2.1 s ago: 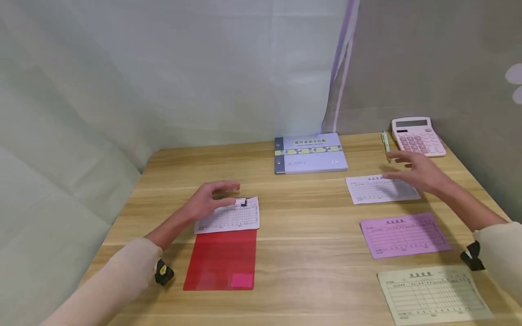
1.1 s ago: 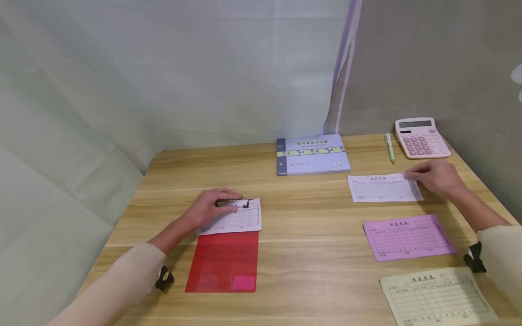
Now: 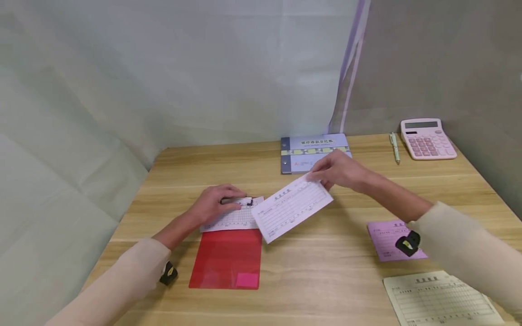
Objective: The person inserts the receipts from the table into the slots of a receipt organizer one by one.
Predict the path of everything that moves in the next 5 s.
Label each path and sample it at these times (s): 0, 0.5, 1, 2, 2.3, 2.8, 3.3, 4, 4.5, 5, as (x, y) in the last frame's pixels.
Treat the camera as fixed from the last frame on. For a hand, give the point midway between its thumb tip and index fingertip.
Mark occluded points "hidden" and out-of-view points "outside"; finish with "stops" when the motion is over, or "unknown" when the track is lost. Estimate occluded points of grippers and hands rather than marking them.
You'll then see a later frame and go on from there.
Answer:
white receipt: (293, 206) (244, 229) (236, 226) (234, 225) (234, 224) (233, 217) stops
right hand: (300, 179) (256, 207) (250, 208) (250, 209) (250, 209) (250, 208) (251, 207) (251, 207) (254, 195) (250, 211)

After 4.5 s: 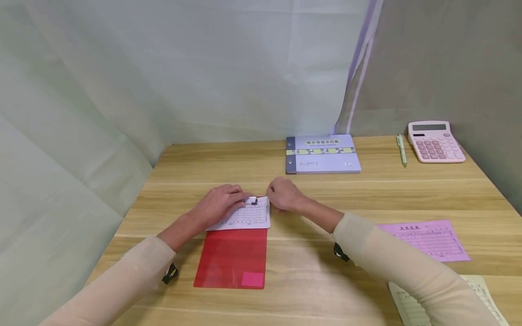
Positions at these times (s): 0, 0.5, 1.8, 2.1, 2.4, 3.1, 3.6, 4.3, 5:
pink receipt: (424, 238) (424, 238) (424, 238) (424, 238) (424, 238) (424, 238) (427, 243) (388, 216) (313, 211)
right hand: (259, 194) (254, 209) (332, 185) (380, 198) (425, 213) (437, 224) (438, 222) (404, 196) (326, 190)

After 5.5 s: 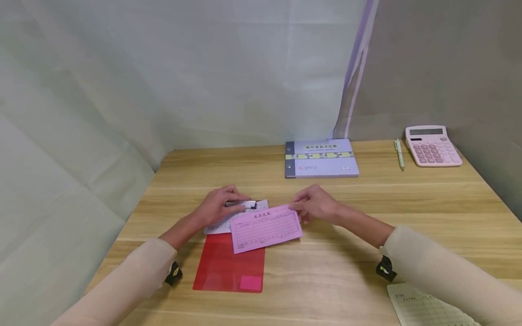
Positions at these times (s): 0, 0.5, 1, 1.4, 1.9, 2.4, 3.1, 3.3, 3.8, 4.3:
pink receipt: (266, 228) (242, 228) (239, 227) (239, 225) (237, 219) stops
right hand: (282, 209) (257, 212) (254, 211) (254, 210) (255, 207) (254, 207) (256, 199) (254, 210) stops

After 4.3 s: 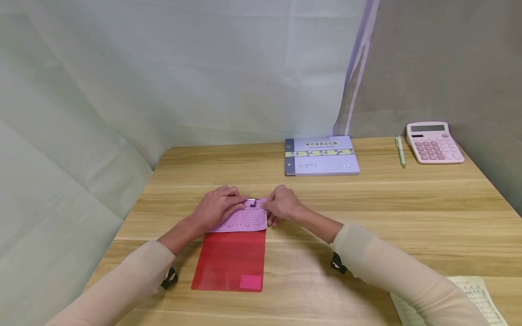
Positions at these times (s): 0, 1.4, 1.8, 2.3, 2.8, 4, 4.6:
pale yellow receipt: (474, 296) (474, 296) (474, 296) (474, 296) (474, 296) (424, 254) (415, 247)
right hand: (254, 210) (329, 189) (371, 210) (430, 244) (459, 271) (423, 228) (410, 225)

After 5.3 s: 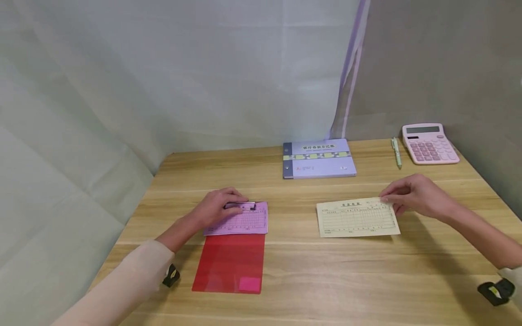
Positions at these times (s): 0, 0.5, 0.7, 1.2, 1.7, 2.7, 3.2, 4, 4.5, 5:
pale yellow receipt: (357, 217) (301, 218) (279, 228) (245, 233) (243, 232) (237, 228) (235, 226) (235, 220) stops
right hand: (374, 200) (316, 200) (294, 207) (260, 212) (254, 209) stops

